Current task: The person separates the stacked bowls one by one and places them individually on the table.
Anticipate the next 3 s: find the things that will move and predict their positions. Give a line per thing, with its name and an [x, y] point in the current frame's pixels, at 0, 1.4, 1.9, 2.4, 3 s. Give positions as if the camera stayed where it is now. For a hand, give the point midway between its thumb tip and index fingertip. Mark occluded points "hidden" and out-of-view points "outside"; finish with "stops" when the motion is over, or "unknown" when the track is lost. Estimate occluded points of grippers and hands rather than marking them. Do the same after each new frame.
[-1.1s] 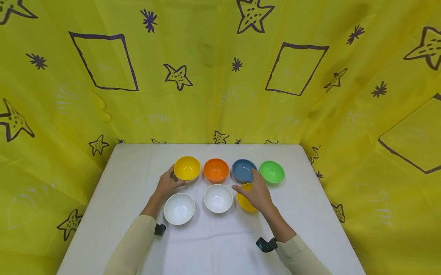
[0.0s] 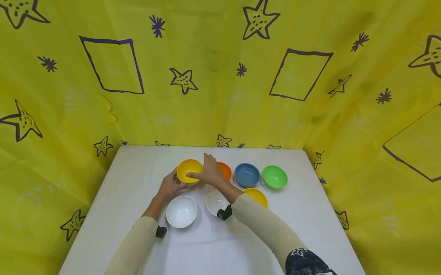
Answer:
yellow bowl: [189, 171] [188, 170] [194, 165] [234, 166] [278, 184]
right hand: [199, 164] [192, 172] [200, 166] [239, 167] [280, 188]

